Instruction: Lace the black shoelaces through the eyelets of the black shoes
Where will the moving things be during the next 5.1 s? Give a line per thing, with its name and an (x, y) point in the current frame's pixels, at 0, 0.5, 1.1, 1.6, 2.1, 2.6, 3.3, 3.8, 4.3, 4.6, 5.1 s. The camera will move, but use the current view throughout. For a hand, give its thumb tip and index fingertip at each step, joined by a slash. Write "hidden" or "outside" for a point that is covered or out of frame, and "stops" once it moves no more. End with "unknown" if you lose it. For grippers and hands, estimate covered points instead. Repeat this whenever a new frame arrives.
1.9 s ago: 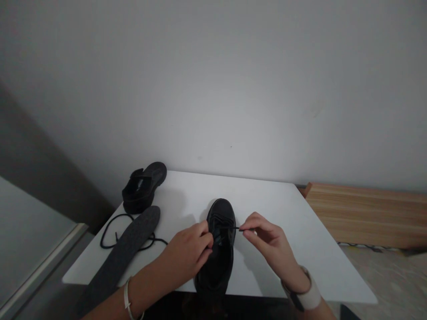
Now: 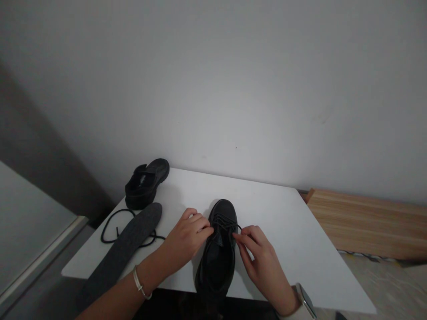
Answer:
left hand: (211, 231)/(214, 233) (215, 237)/(219, 233) (216, 234)/(221, 242) (233, 223)/(234, 227) (232, 229)/(234, 223) (233, 233)/(235, 230) (233, 237)/(235, 237) (235, 245)/(239, 251) (230, 240)/(233, 234) (226, 240)/(228, 242) (233, 236)/(237, 238)
right hand: (241, 243)/(231, 237) (233, 248)/(227, 233) (234, 241)/(225, 244) (241, 223)/(237, 226) (231, 230)/(230, 229) (237, 229)/(233, 229) (239, 241)/(235, 242) (242, 238)/(232, 237) (238, 233)/(231, 234) (245, 235)/(240, 236) (244, 239)/(240, 239)

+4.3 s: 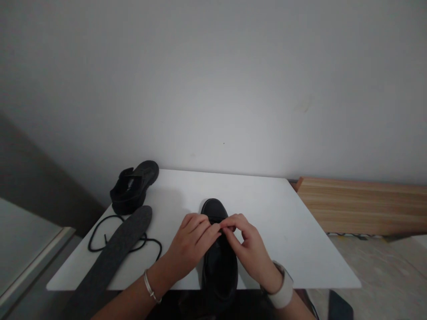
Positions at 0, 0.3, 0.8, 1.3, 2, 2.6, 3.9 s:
left hand: (217, 234)/(221, 229) (214, 235)/(216, 236) (220, 231)/(225, 232) (226, 232)/(226, 228) (224, 231)/(223, 235) (223, 232)/(226, 247) (209, 231)/(205, 240)
right hand: (225, 227)/(219, 228) (233, 228)/(228, 229) (232, 232)/(228, 233) (233, 234)/(230, 238) (233, 236)/(229, 238) (231, 231)/(224, 222) (230, 230)/(228, 231)

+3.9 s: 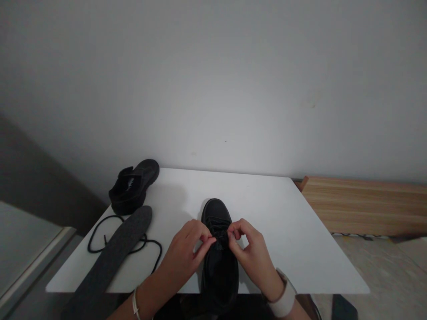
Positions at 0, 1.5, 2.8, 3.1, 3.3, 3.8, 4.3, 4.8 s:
black leather shoe: (219, 250) (294, 199) (202, 237) (202, 237) hidden hidden hidden hidden
left hand: (210, 235)/(206, 244) (118, 215)/(117, 203) (206, 282)/(199, 290) (166, 257)/(168, 230) (145, 252)/(142, 228) (139, 248)/(140, 237) (152, 258)/(156, 239) (208, 246)/(211, 227)
right hand: (232, 233)/(230, 234) (290, 218)/(307, 205) (276, 224)/(274, 220) (294, 219)/(287, 217) (298, 217)/(295, 216) (297, 213)/(295, 213) (281, 244)/(253, 216) (239, 285)/(222, 247)

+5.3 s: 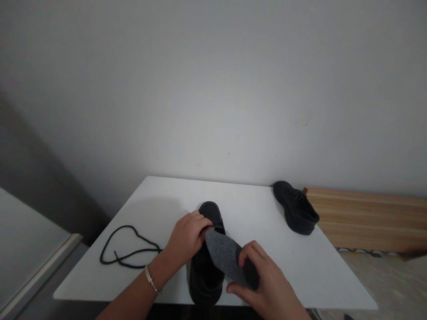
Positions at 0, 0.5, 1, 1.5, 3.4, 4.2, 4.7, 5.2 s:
left hand: (207, 229)/(214, 229) (217, 224)/(216, 234) (221, 229)/(219, 239) (223, 232)/(223, 240) (226, 226)/(227, 234) (213, 240)/(218, 242) unknown
right hand: (236, 284)/(241, 270) (294, 293)/(276, 285) (257, 271)/(249, 280) (243, 263)/(227, 256) unknown

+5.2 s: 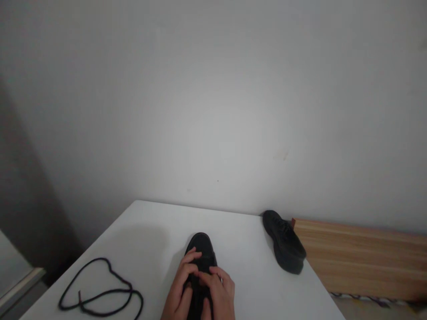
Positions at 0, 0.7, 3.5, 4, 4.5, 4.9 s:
left hand: (194, 282)/(202, 275) (190, 278)/(200, 278) (87, 301)/(89, 310) (80, 241)/(75, 231) unknown
right hand: (203, 293)/(198, 274) (206, 294)/(200, 277) outside unknown

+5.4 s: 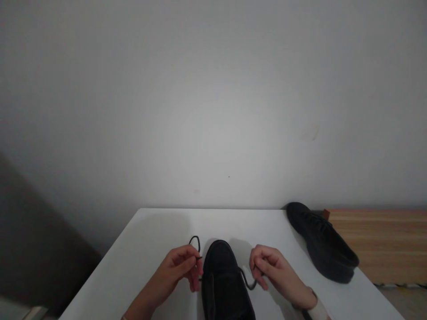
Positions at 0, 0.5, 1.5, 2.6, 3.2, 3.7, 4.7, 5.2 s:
left hand: (197, 254)/(200, 261) (202, 265)/(206, 270) (199, 280)/(203, 284) (198, 278)/(199, 285) (204, 281)/(209, 284) (203, 275)/(210, 279) (208, 278)/(216, 279) (218, 281)/(219, 281)
right hand: (252, 256)/(251, 267) (243, 251)/(239, 261) (241, 259)/(247, 274) (241, 261)/(249, 275) (242, 263)/(249, 276) (242, 265)/(248, 277) (245, 271)/(238, 268) (246, 280)/(233, 279)

